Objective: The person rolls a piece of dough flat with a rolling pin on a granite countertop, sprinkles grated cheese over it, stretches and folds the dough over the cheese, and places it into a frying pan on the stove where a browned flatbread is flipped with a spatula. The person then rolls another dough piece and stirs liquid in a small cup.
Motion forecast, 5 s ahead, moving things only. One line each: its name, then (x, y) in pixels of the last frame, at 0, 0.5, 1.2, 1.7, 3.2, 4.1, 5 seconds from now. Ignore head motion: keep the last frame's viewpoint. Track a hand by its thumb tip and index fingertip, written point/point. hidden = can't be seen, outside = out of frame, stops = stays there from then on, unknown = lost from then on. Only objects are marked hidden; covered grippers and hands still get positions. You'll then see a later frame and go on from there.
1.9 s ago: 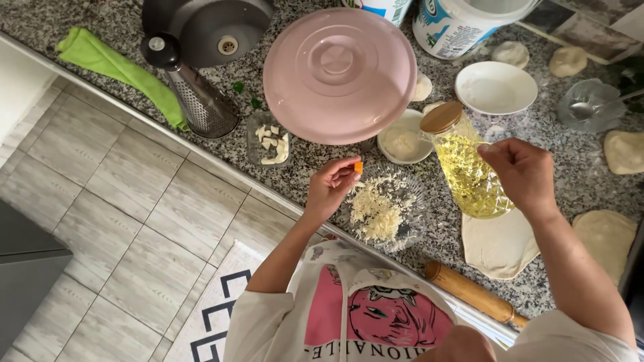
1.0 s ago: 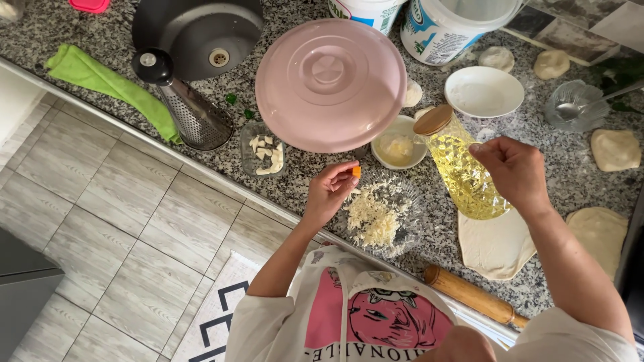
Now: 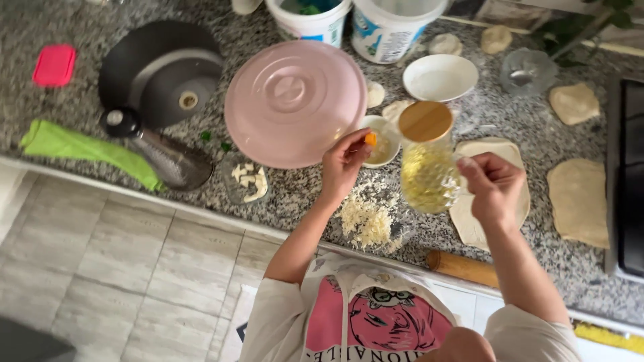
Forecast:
glass oil pitcher with wooden lid: (430, 161) (449, 210) outside outside hidden hidden hidden
small orange spout cap: (370, 139) (406, 169) outside outside hidden hidden hidden
metal fork: hidden hidden outside outside outside (427, 152) (391, 150)
left hand: (370, 149)/(369, 134) (400, 179)/(406, 161) (626, 360)/outside outside outside outside/(419, 348) (359, 240)/(360, 231)
right hand: (464, 161)/(466, 172) (489, 227)/(487, 231) outside outside outside (477, 174)/(460, 171) (416, 157)/(400, 155)

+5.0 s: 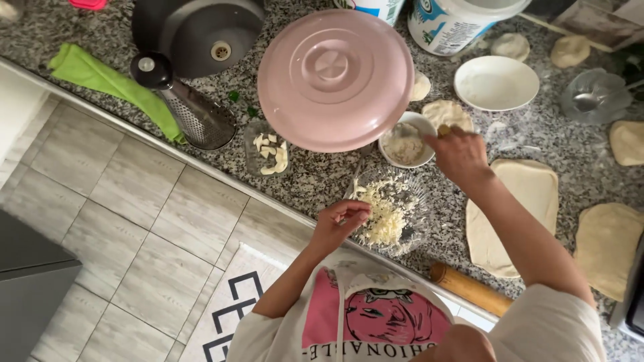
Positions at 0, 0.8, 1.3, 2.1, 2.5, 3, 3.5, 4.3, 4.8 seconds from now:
metal fork: (421, 135) (437, 143) (415, 119) (433, 143) (419, 136) (433, 144) (423, 145) (417, 153) (425, 138)
left hand: (364, 217)/(368, 208) (358, 212)/(361, 204) (352, 212)/(355, 204) (350, 213)/(354, 206) (349, 215)/(352, 208) (350, 218)/(354, 211) (350, 221)/(354, 212) (348, 218)/(352, 210) (354, 219)/(358, 211)
right hand: (447, 149)/(431, 143) (466, 145)/(440, 139) (437, 128)/(434, 122) (459, 141)/(436, 136) (446, 145)/(430, 144) (456, 144)/(439, 138) (450, 137)/(428, 139) (449, 159)/(428, 151) (455, 143)/(432, 135)

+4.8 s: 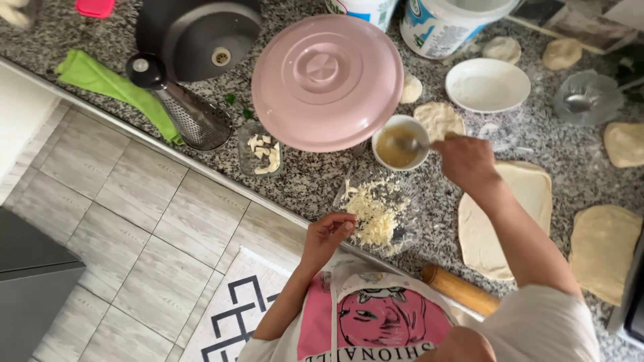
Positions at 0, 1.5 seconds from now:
metal fork: (423, 145) (462, 166)
small white round cup: (401, 144) (432, 163)
left hand: (350, 226)/(354, 218) (407, 160)/(405, 150)
right hand: (450, 150)/(428, 142) (485, 186)/(468, 174)

